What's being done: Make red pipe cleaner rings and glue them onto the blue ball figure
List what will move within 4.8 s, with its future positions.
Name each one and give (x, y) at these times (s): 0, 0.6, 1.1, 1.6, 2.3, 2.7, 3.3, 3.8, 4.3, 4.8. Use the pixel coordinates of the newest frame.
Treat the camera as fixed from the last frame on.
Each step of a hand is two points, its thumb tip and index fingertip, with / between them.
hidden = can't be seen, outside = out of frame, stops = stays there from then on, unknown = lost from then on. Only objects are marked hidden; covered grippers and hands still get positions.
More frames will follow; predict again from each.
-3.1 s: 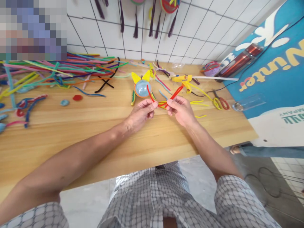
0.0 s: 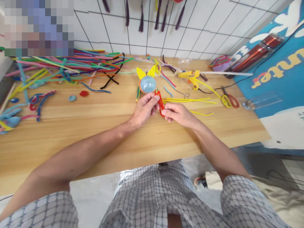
red pipe cleaner: (161, 104) (162, 106) (161, 105) (159, 104) (163, 103) (163, 103) (163, 100) (173, 95) (176, 98) (173, 99)
left hand: (163, 94)/(156, 104) (166, 97)/(162, 102) (164, 95)/(157, 106) (161, 91)/(160, 100) (165, 92)/(163, 100) (166, 91)/(164, 100) (172, 106)/(160, 98) (170, 106)/(164, 110) (171, 108)/(165, 104) (166, 101)/(163, 101)
right hand: (159, 111)/(166, 117) (160, 114)/(167, 119) (161, 113)/(166, 119) (161, 109)/(164, 117) (163, 111)/(164, 116) (165, 112)/(165, 117) (163, 108)/(163, 111) (165, 104)/(167, 105) (168, 100)/(169, 100) (174, 99)/(182, 84)

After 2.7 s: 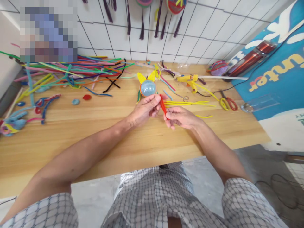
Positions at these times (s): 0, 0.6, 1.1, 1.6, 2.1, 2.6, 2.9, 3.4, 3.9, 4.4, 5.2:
red pipe cleaner: (163, 106) (163, 104) (172, 98) (176, 101) (172, 102) (169, 106) (168, 106) (171, 108) (172, 103) (171, 102) (172, 107)
left hand: (166, 95)/(164, 103) (171, 109)/(160, 101) (170, 109)/(164, 113) (170, 111)/(164, 107) (165, 104)/(162, 104) (163, 106)/(163, 102) (162, 106)/(163, 104) (164, 108)/(165, 108) (161, 104)/(159, 103) (163, 104)/(158, 103) (173, 114)/(165, 116)
right hand: (165, 115)/(165, 120) (162, 111)/(163, 114) (164, 107)/(167, 108) (167, 103)/(169, 103) (173, 102)/(180, 88) (169, 106)/(165, 105) (170, 105)/(165, 105) (172, 105)/(169, 107) (181, 93)/(178, 97) (172, 103)/(170, 100) (175, 100)/(172, 103)

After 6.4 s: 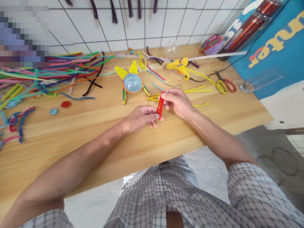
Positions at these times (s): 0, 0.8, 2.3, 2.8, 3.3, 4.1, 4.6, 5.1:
red pipe cleaner: (161, 106) (155, 100) (151, 108) (153, 109) (169, 89) (155, 107) (154, 107) (158, 100)
left hand: (162, 118)/(161, 117) (147, 95)/(145, 105) (149, 94)/(150, 102) (150, 94)/(145, 104) (150, 97)/(143, 104) (147, 95)/(152, 93) (148, 91)/(145, 97) (150, 97)/(148, 102)
right hand: (159, 95)/(162, 100) (158, 103)/(160, 103) (151, 116)/(157, 116) (154, 119)/(159, 119) (165, 90)/(173, 94) (156, 114)/(160, 115) (155, 112)/(162, 113) (166, 101)/(167, 104)

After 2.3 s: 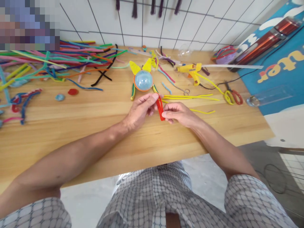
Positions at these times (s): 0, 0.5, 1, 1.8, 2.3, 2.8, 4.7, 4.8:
red pipe cleaner: (160, 108) (162, 110) (181, 92) (167, 108) (165, 107) (167, 101) (158, 119) (162, 108)
left hand: (163, 94)/(160, 102) (164, 94)/(155, 104) (161, 96)/(152, 103) (163, 95)/(165, 94) (163, 90)/(157, 96) (161, 97)/(158, 102) (170, 113)/(167, 114) (167, 111)/(164, 114)
right hand: (160, 116)/(164, 117) (162, 120)/(166, 120) (177, 92)/(183, 97) (166, 115)/(168, 116) (165, 113)/(170, 115) (175, 103)/(175, 106) unknown

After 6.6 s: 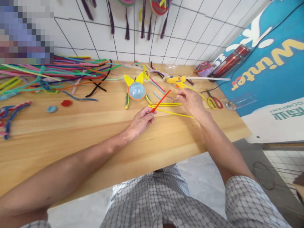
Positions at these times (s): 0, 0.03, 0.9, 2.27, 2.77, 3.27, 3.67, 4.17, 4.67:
red pipe cleaner: (159, 103) (159, 103) (151, 102) (154, 104) (151, 104) (145, 97) (159, 93) (159, 94) (167, 94)
red and yellow scissors: (213, 101) (213, 101) (208, 93) (224, 110) (181, 117) (189, 113) stops
yellow pipe cleaner with hooked end: (201, 95) (201, 95) (201, 95) (203, 102) stops
left hand: (154, 115)/(156, 114) (154, 115)/(155, 114) (154, 107)/(152, 109) (157, 108)/(155, 111) (159, 110)/(157, 113) (150, 97)/(148, 105) (150, 98)/(147, 102) (155, 108)/(152, 110) (161, 110)/(154, 111)
right hand: (177, 97)/(175, 98) (178, 97)/(176, 97) (203, 100)/(202, 100) (214, 113)/(221, 103) (182, 119)/(181, 110) (159, 111)/(160, 117) (162, 107)/(164, 107) (161, 109)/(163, 109) (157, 110)/(161, 111)

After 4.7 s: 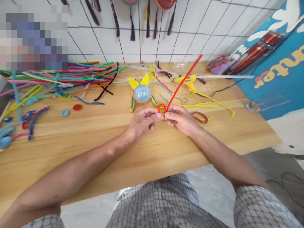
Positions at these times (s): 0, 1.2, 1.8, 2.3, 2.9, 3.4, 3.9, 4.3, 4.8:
red pipe cleaner: (173, 97) (183, 108) (184, 110) (184, 110) (183, 111) (176, 107) (150, 103) (148, 104) (164, 98)
left hand: (166, 115)/(159, 115) (163, 119)/(161, 121) (161, 117)/(159, 120) (161, 118)/(158, 121) (161, 118)/(158, 121) (153, 109)/(150, 113) (132, 100)/(127, 101) (133, 97)/(130, 99) (144, 100)/(139, 101)
right hand: (163, 114)/(167, 115) (165, 111)/(167, 110) (166, 112)/(167, 110) (166, 113)/(166, 111) (165, 113)/(166, 111) (163, 111)/(162, 102) (154, 112)/(154, 104) (153, 116)/(153, 108) (162, 105)/(164, 97)

